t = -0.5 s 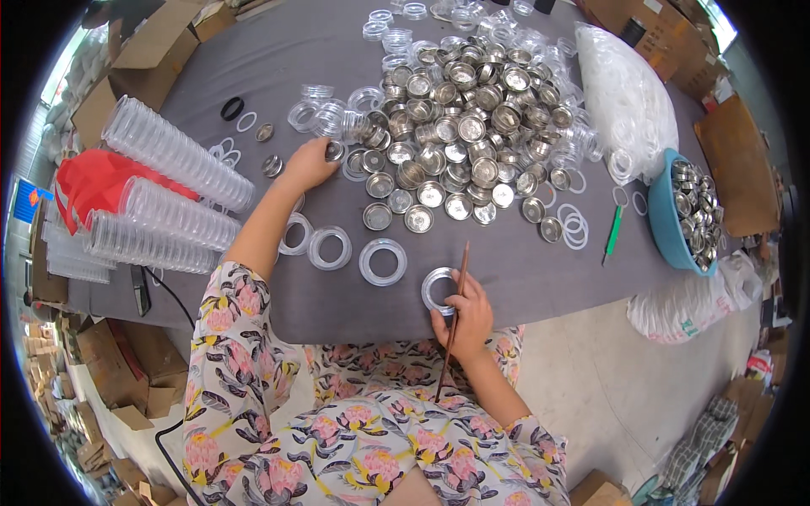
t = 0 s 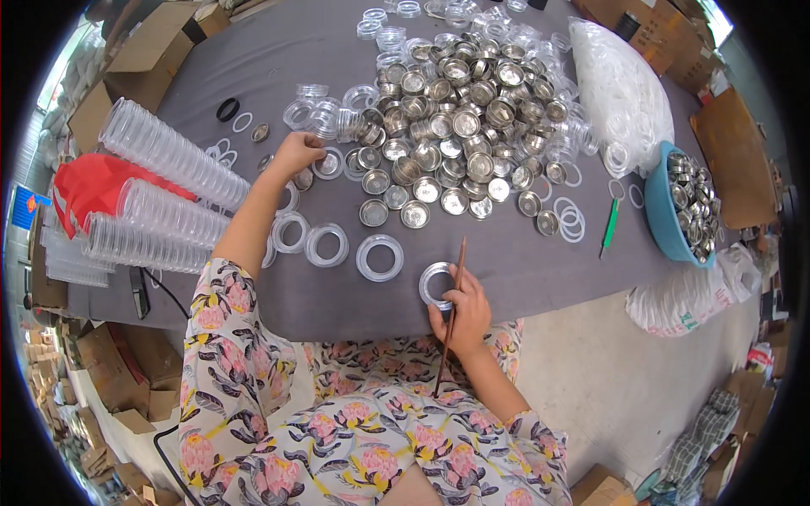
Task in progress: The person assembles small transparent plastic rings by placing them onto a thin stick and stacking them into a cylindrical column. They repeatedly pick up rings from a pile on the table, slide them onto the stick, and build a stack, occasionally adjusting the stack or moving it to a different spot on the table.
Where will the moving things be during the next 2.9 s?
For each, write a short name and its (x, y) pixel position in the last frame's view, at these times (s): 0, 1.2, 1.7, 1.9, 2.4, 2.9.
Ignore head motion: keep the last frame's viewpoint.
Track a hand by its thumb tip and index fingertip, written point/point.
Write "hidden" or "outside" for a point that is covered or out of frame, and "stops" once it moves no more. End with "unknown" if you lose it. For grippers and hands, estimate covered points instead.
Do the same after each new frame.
clear plastic ring: (440, 286) (440, 284) (405, 259) (369, 239) stops
thin white gasket ring: (328, 163) (440, 283) hidden hidden hidden hidden
clear plastic ring: (347, 123) (347, 123) (347, 123) (347, 123) (354, 125) (382, 164)
left hand: (326, 155)/(320, 144) (435, 310)/(440, 294) (398, 286)/(407, 269) (369, 266)/(375, 246) (337, 129)/(346, 102) (357, 153)/(360, 137)
right hand: (433, 303)/(448, 295) (428, 305)/(458, 285) (415, 303)/(441, 280) (416, 303)/(442, 282) (425, 298)/(447, 284) (428, 298)/(457, 284)

